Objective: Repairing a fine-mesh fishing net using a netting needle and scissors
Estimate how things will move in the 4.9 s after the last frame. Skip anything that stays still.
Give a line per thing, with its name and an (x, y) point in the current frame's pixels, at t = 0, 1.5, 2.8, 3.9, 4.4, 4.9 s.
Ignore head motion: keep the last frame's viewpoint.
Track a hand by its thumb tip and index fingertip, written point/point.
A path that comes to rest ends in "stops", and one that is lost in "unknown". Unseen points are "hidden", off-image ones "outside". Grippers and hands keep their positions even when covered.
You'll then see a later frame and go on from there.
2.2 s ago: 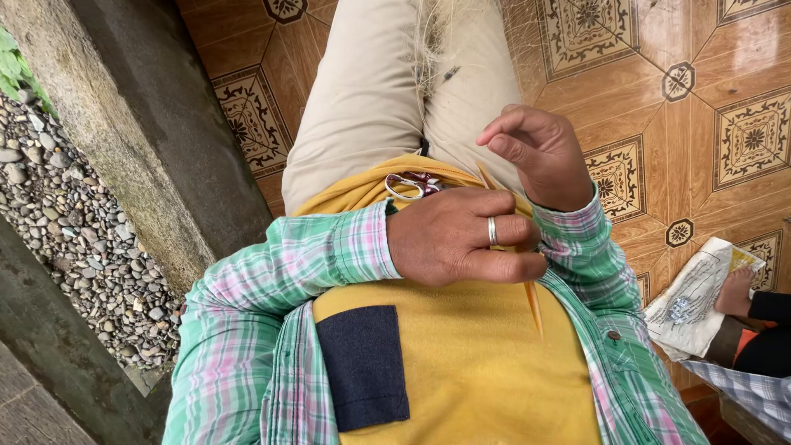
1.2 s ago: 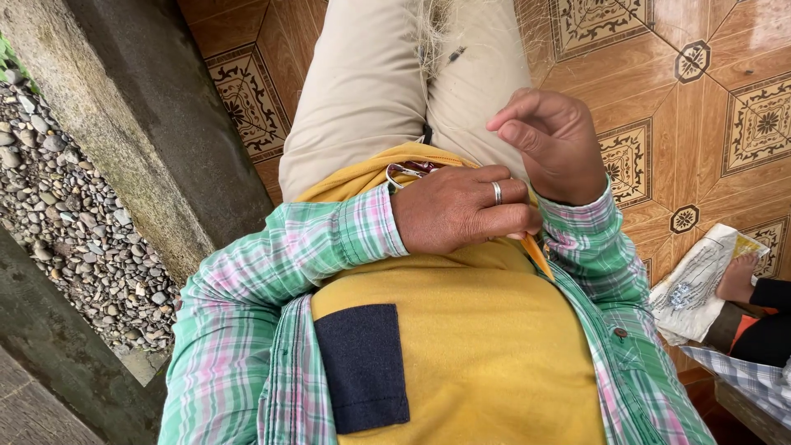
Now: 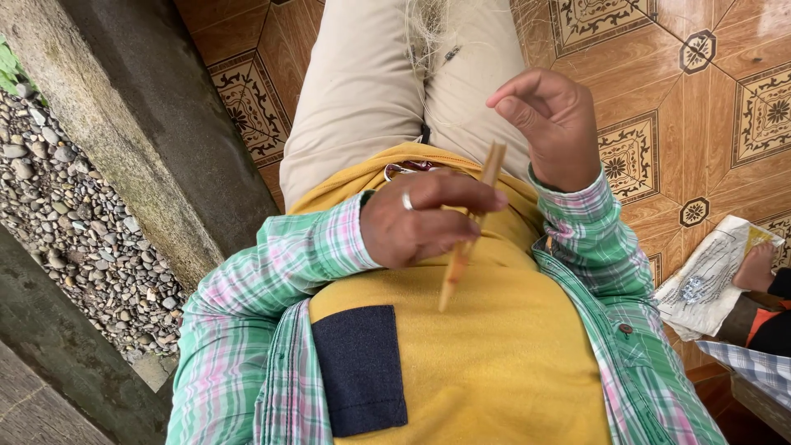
orange netting needle: (471, 229) (394, 83) (416, 119) (412, 117) (376, 97) (404, 101)
fine-mesh translucent fishing net: (438, 32) (447, 12) (442, 15) (447, 16) (442, 16) (443, 11)
left hand: (462, 241)/(470, 227) (394, 92)/(394, 79) (413, 127)/(415, 113) (411, 122)/(412, 110) (375, 93)/(377, 78) (393, 109)/(407, 91)
right hand: (495, 98)/(495, 99) (579, 49)/(578, 48) outside outside (576, 23)/(575, 25) (524, 86)/(527, 81)

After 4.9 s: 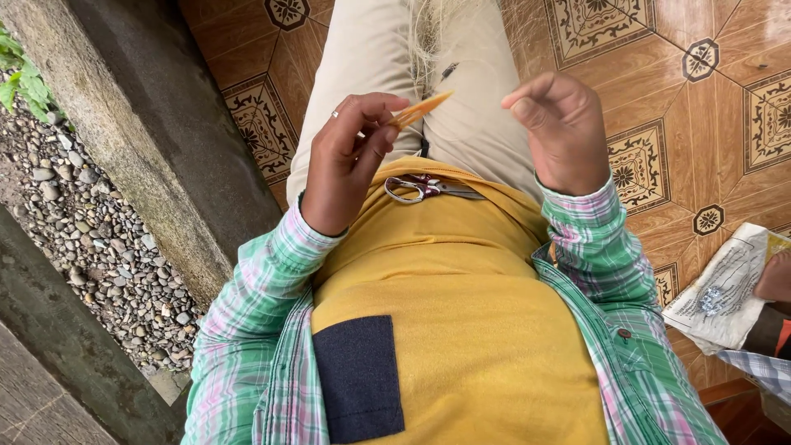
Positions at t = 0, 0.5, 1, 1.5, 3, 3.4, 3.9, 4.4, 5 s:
orange netting needle: (399, 120) (428, 135) (449, 145) (493, 140) (517, 313) (471, 183) (374, 130) (392, 160) (423, 214)
fine-mesh translucent fishing net: (434, 37) (433, 40) (440, 27) (444, 18) (430, 43) (433, 49) (434, 54) (433, 54) (436, 41)
left hand: (389, 128)/(401, 111) (408, 143)/(427, 127) (434, 149)/(435, 146) (459, 132)/(508, 119) (513, 317)/(532, 314) (446, 173)/(475, 162) (409, 124)/(419, 110) (415, 151)/(411, 154) (471, 184)/(483, 179)
right hand: (513, 102)/(516, 97) (481, 126)/(481, 124) (478, 150)/(478, 149) (482, 145)/(483, 144) (511, 94)/(506, 96) (508, 94)/(502, 98) (485, 108)/(486, 107) (469, 109)/(471, 107) (475, 98)/(479, 96)

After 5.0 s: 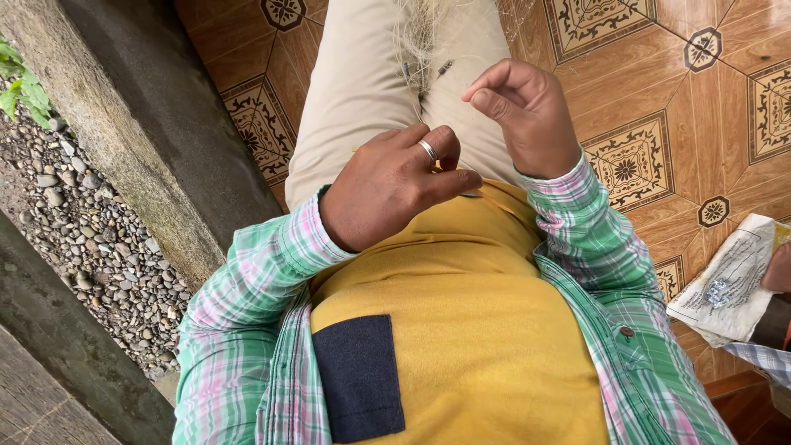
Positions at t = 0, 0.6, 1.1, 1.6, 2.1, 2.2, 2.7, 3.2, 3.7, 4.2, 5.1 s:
orange netting needle: (416, 212) (462, 291) (417, 153) (445, 254) (413, 184) (422, 194) (449, 224) (408, 184) (412, 197) (409, 194) (403, 172)
left hand: (465, 180)/(478, 176) (446, 289)/(478, 298) (450, 183)/(423, 134) (481, 256)/(472, 243) (434, 182)/(437, 157) (445, 194)/(451, 177) (468, 227)/(462, 212) (437, 177)/(423, 181) (448, 196)/(432, 198) (448, 190)/(425, 195) (432, 171)/(431, 186)
right hand: (468, 93)/(473, 92) (484, 81)/(486, 80) (484, 117)/(482, 113) (480, 126)/(477, 127) (469, 143)/(465, 144) (468, 144)/(465, 146) (468, 156)/(464, 154) (471, 161)/(464, 162) (469, 163)/(464, 164) (471, 162)/(465, 162) (460, 173)/(457, 172)

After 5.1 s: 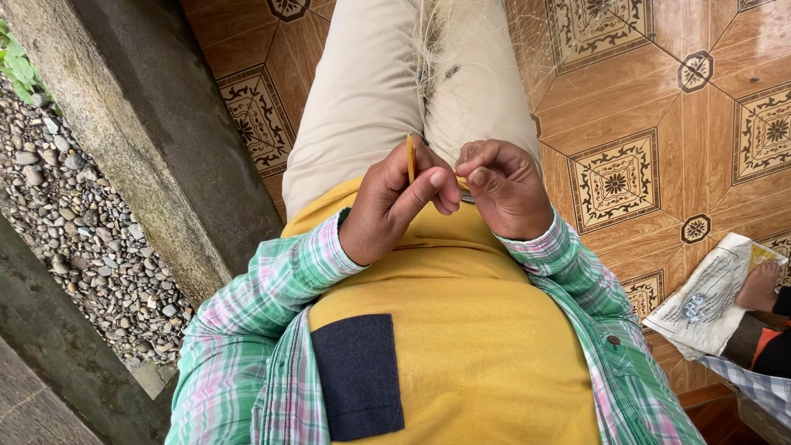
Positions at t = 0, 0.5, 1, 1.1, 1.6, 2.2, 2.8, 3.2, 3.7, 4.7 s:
orange netting needle: (412, 171) (419, 166) (417, 163) (419, 162) (424, 159) (432, 160) (420, 147) (422, 144) (428, 139) (426, 173)
left hand: (441, 171)/(439, 186) (463, 188)/(451, 165) (458, 165)/(447, 165) (457, 162)/(446, 164) (459, 156)/(440, 156) (461, 156)/(442, 154) (457, 146)/(439, 142) (461, 145)/(444, 141) (464, 145)/(454, 140) (459, 157)/(460, 146)
right hand: (467, 175)/(463, 174) (472, 172)/(466, 171) (468, 165)/(462, 162) (468, 165)/(463, 161) (462, 168)/(458, 164) (502, 151)/(465, 159) (460, 179)/(456, 153) (460, 164)/(461, 149) (467, 152)/(465, 151) (469, 151)/(466, 148)

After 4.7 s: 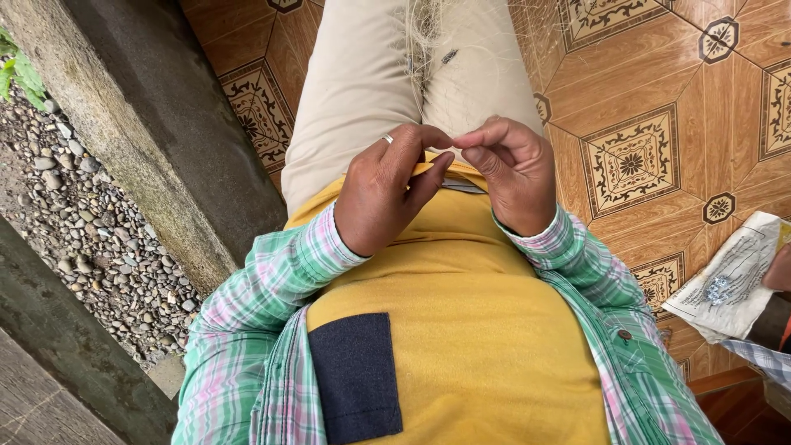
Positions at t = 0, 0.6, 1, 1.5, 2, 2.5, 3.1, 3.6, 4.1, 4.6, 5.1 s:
orange netting needle: (418, 169) (403, 183) (403, 181) (411, 162) (418, 144) (434, 125) (421, 100) (432, 95) (406, 91) (397, 116) (398, 118)
fine-mesh translucent fishing net: (431, 32) (431, 30) (432, 29) (428, 31) (429, 29) (432, 27) (426, 28) (427, 13) outside (419, 3) (420, 11)
left hand: (451, 152)/(451, 140) (452, 165)/(461, 154) (446, 163)/(452, 153) (455, 144)/(449, 137) (473, 130)/(467, 117) (479, 116)/(475, 112) (475, 117)/(470, 119) (471, 99)/(457, 102) (460, 110)/(458, 106) (457, 103)/(454, 106) (459, 100)/(453, 107)
right hand: (463, 144)/(461, 141) (467, 146)/(463, 142) (464, 145)/(458, 141) (462, 137)/(458, 128) (473, 128)/(470, 122) (474, 121)/(473, 122) (485, 137)/(482, 112) (477, 134)/(480, 85) (511, 122)/(494, 126) (470, 135)/(475, 98) (468, 111)/(477, 100)

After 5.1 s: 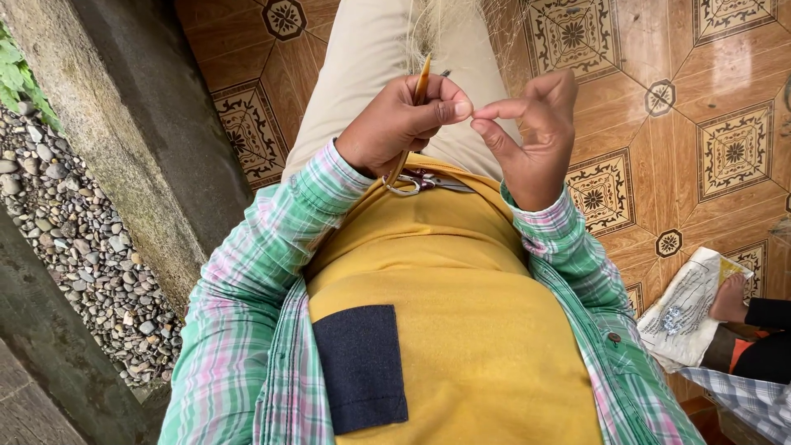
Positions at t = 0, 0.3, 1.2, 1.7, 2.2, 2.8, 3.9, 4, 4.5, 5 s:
orange netting needle: (412, 120) (419, 104) (411, 132) (405, 105) (410, 143) (420, 172) (389, 135) (393, 139) (390, 154) (404, 144)
fine-mesh translucent fishing net: (439, 31) (432, 38) (430, 51) (439, 50) (437, 45) (433, 38) (429, 41) stops
left hand: (467, 107)/(460, 114) (476, 115)/(469, 115) (451, 129)/(445, 143) (443, 97)/(453, 119) (465, 139)/(459, 142) (470, 158)/(468, 164) (454, 140)/(451, 131) (460, 145)/(457, 134) (451, 142)/(455, 143) (466, 130)/(473, 120)
right hand: (474, 116)/(482, 108) (482, 120)/(489, 116) (488, 136)/(495, 134) (492, 129)/(500, 128) (491, 121)/(498, 119) (482, 123)/(488, 121) (475, 136)/(482, 135) (475, 138)/(483, 138) (478, 138)/(483, 137) (468, 146)/(475, 144)

